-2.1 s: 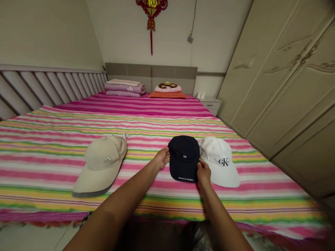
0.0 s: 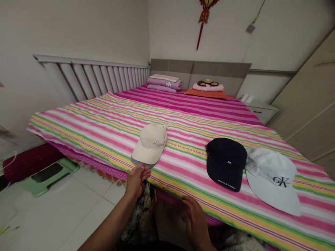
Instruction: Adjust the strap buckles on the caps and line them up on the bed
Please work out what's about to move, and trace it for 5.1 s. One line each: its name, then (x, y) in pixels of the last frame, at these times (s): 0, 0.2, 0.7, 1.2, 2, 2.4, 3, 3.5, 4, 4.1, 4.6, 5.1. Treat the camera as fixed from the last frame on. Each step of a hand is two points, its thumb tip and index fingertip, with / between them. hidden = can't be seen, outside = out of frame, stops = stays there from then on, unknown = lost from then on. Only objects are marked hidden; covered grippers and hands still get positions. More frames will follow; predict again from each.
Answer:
beige baseball cap: (151, 143) (151, 143) (151, 131) (171, 142) (189, 199) (194, 199) (196, 208) (192, 215) (186, 225) (186, 227) (186, 231) (187, 232)
left hand: (144, 167)/(143, 164) (144, 164)/(143, 163) (143, 146)/(141, 144) (164, 177)/(164, 168) (164, 172)/(172, 175) (168, 173)/(176, 167) (176, 182)/(184, 171) (184, 185)/(185, 180) (192, 200)/(193, 186) (194, 202)/(196, 186) (198, 206)/(201, 188) (200, 204)/(201, 191)
right hand: (190, 214)/(183, 201) (186, 210)/(183, 201) (184, 209)/(180, 209) (199, 182)/(189, 173) (214, 182)/(206, 178) (231, 191)/(221, 183) (234, 213)/(226, 202) (242, 206)/(233, 206) (238, 204)/(231, 204) (234, 202)/(228, 206) (219, 198)/(220, 207) (212, 195)/(213, 206)

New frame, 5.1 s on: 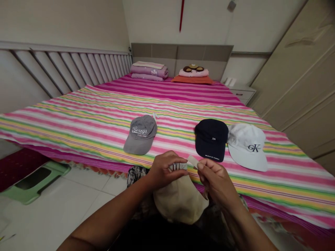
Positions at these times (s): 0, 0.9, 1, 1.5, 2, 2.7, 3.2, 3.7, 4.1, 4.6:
beige baseball cap: (180, 198) (174, 196) (174, 196) (173, 196) (174, 195) (173, 194) (172, 193) (172, 195) (172, 195) (171, 198)
left hand: (187, 173)/(188, 163) (178, 167)/(182, 161) (178, 167)/(182, 161) (178, 170)/(182, 161) (181, 173)/(183, 161) (181, 173)/(182, 161) (179, 171)/(176, 162) (178, 172)/(176, 163) (178, 174)/(176, 165) (179, 179)/(178, 168)
right hand: (197, 163)/(198, 172) (191, 167)/(196, 176) (191, 167)/(195, 176) (184, 165)/(190, 174) (183, 163)/(189, 172) (182, 164)/(186, 168) (184, 162)/(186, 167) (184, 165)/(185, 171) (183, 166)/(183, 171) (182, 172)/(186, 168)

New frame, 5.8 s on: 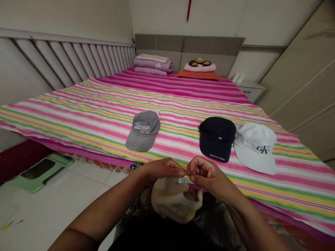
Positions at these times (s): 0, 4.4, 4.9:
beige baseball cap: (176, 199) (187, 172) (179, 148)
left hand: (185, 173)/(185, 180) (160, 163)/(168, 166) (160, 155)/(163, 148)

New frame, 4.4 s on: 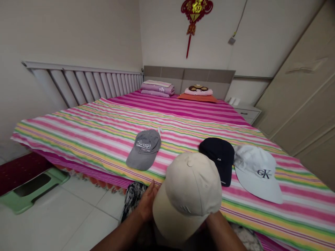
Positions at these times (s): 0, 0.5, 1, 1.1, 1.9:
beige baseball cap: (187, 195) (179, 168) (185, 147) (186, 144) (184, 147)
left hand: (159, 183)/(167, 187) (160, 175)/(163, 167) (175, 153)/(174, 149) (176, 151)/(175, 147) (177, 153)/(173, 149)

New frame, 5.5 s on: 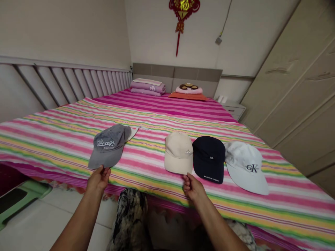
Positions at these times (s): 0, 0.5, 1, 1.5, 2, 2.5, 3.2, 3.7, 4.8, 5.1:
gray cap with white lettering: (109, 146) (109, 146) (109, 145) (109, 146) (113, 144) (160, 188) (171, 209) (188, 227) (185, 236) (183, 237)
left hand: (103, 167)/(102, 166) (103, 166)/(102, 166) (104, 166)/(102, 166) (104, 166)/(102, 166) (117, 166)/(112, 167) unknown

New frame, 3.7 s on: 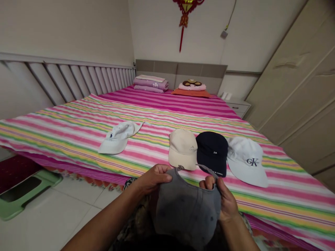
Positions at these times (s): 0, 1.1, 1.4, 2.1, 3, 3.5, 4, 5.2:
gray cap with white lettering: (187, 208) (185, 215) (183, 216) (179, 214) stops
left hand: (170, 179)/(173, 178) (185, 180)/(185, 178) (189, 183)/(188, 181) (186, 177)/(187, 173) (189, 182)/(190, 176) (190, 185)/(191, 191) (187, 176)/(183, 180) (189, 185)/(190, 185)
right hand: (219, 177)/(212, 189) (210, 183)/(204, 178) (192, 180)/(192, 185) (198, 172)/(194, 184) (191, 177)/(190, 187) (191, 179)/(191, 177) (186, 182)/(188, 179) (190, 178)/(192, 182)

